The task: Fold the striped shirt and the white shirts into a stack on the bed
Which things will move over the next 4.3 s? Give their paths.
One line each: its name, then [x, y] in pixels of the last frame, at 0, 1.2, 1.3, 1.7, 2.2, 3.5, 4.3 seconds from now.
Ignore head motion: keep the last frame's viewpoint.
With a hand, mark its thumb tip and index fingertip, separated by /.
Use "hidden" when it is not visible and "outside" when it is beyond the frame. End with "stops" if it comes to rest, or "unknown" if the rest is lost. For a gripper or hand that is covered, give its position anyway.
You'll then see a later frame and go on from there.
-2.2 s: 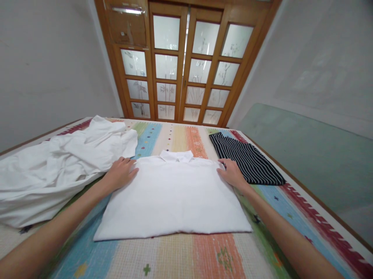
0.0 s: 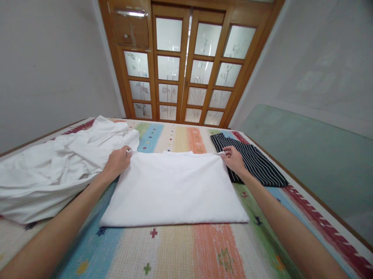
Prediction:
left hand: [130, 154]/[131, 152] [176, 187]/[180, 176] [171, 185]/[174, 174] [159, 178]/[158, 168] [174, 173]/[173, 164] [180, 162]/[174, 151] [169, 154]/[168, 148]
right hand: [222, 155]/[223, 151] [179, 186]/[179, 173] [185, 184]/[186, 172] [202, 176]/[211, 167] [192, 167]/[196, 159] [187, 160]/[191, 153] [189, 160]/[191, 152]

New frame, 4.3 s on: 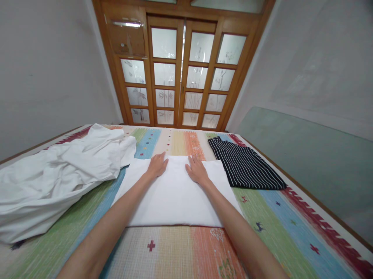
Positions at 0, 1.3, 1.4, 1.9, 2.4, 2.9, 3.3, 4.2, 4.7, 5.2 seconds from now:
white short-collared shirt: [176, 191] [176, 191] [176, 191] [176, 191] [176, 191] [176, 191] [176, 191] [174, 190] [183, 202] [174, 196]
left hand: [167, 160]/[166, 153] [175, 165]/[176, 164] [175, 166]/[176, 163] [176, 194]/[179, 180] [154, 214]/[159, 189] [135, 219]/[141, 195] [164, 215]/[169, 196] [183, 223]/[189, 201] [158, 209]/[175, 196] [146, 175]/[148, 164]
right hand: [187, 165]/[190, 157] [183, 165]/[188, 158] [184, 165]/[188, 158] [175, 189]/[175, 173] [200, 218]/[198, 191] [217, 219]/[219, 194] [197, 199]/[190, 185] [172, 161]/[176, 155] [193, 163]/[201, 157] [206, 174]/[211, 162]

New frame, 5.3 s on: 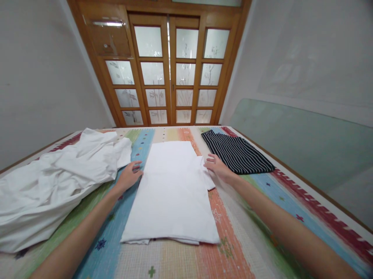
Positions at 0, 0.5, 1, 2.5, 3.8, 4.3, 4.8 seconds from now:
left hand: [143, 172]/[143, 163] [153, 174]/[153, 167] [151, 169]/[149, 163] [153, 165]/[146, 174] [167, 179]/[166, 170] [166, 168]/[167, 169] [169, 166]/[172, 167]
right hand: [204, 165]/[207, 154] [198, 173]/[195, 165] [198, 167]/[196, 159] [196, 165]/[197, 162] [198, 171]/[196, 160] [203, 163]/[206, 156] [196, 165]/[199, 155]

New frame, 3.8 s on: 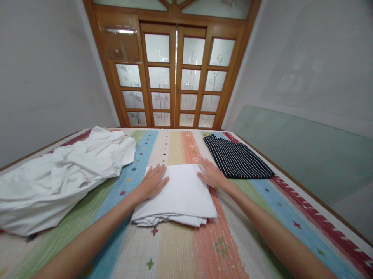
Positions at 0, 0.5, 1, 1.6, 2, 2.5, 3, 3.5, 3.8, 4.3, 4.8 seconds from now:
white short-collared shirt: [177, 193] [177, 192] [178, 191] [178, 192] [177, 190] [177, 190] [176, 192] [180, 185] [182, 194] [183, 198] [186, 196]
left hand: [168, 178]/[167, 169] [167, 168]/[169, 169] [170, 166]/[173, 167] [169, 170]/[171, 165] [174, 201]/[180, 182] [176, 222]/[185, 198] [156, 172]/[157, 167] [149, 191]/[153, 183] [158, 199]/[154, 196] [167, 188]/[164, 190] [166, 186]/[163, 177]
right hand: [198, 173]/[197, 162] [203, 165]/[206, 159] [197, 167]/[200, 157] [198, 172]/[204, 160] [201, 171]/[200, 159] [189, 225]/[181, 198] [183, 221]/[169, 207] [223, 190]/[215, 179] [213, 189]/[210, 180] [200, 193]/[198, 187] [203, 188]/[198, 180]

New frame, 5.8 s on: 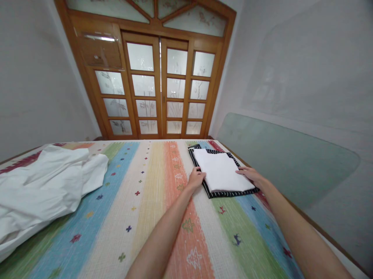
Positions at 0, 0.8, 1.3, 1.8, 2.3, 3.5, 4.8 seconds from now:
white long-sleeved shirt: [47, 188] [47, 188] [47, 188] [47, 188] [49, 191] [99, 186] [151, 179]
left hand: [207, 173]/[203, 168] [214, 185]/[217, 180] [207, 196]/[205, 181] [73, 164]/[60, 150] [44, 174]/[38, 177] [130, 169]/[131, 161] [117, 199]/[124, 187]
right hand: [234, 170]/[235, 168] [220, 169]/[221, 163] [220, 170]/[221, 165] [220, 169]/[221, 166] [207, 166]/[207, 161] [149, 187]/[155, 181] unknown

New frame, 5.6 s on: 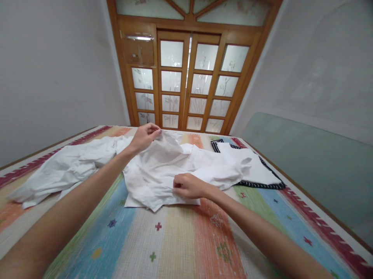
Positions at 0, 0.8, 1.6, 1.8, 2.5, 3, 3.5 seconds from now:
white long-sleeved shirt: [172, 170] [185, 169] [197, 174] [196, 175] [189, 177] [200, 175] [200, 177]
left hand: [163, 131]/[159, 132] [151, 178]/[162, 162] [140, 147]/[140, 142] [144, 148]/[144, 144] [136, 157]/[142, 147] [150, 158]/[153, 151] [150, 149]/[151, 155]
right hand: [174, 189]/[176, 192] [225, 135]/[222, 140] [253, 151]/[254, 149] [228, 150]/[226, 145] [195, 142]/[197, 146] [213, 131]/[209, 135] [213, 143]/[213, 144]

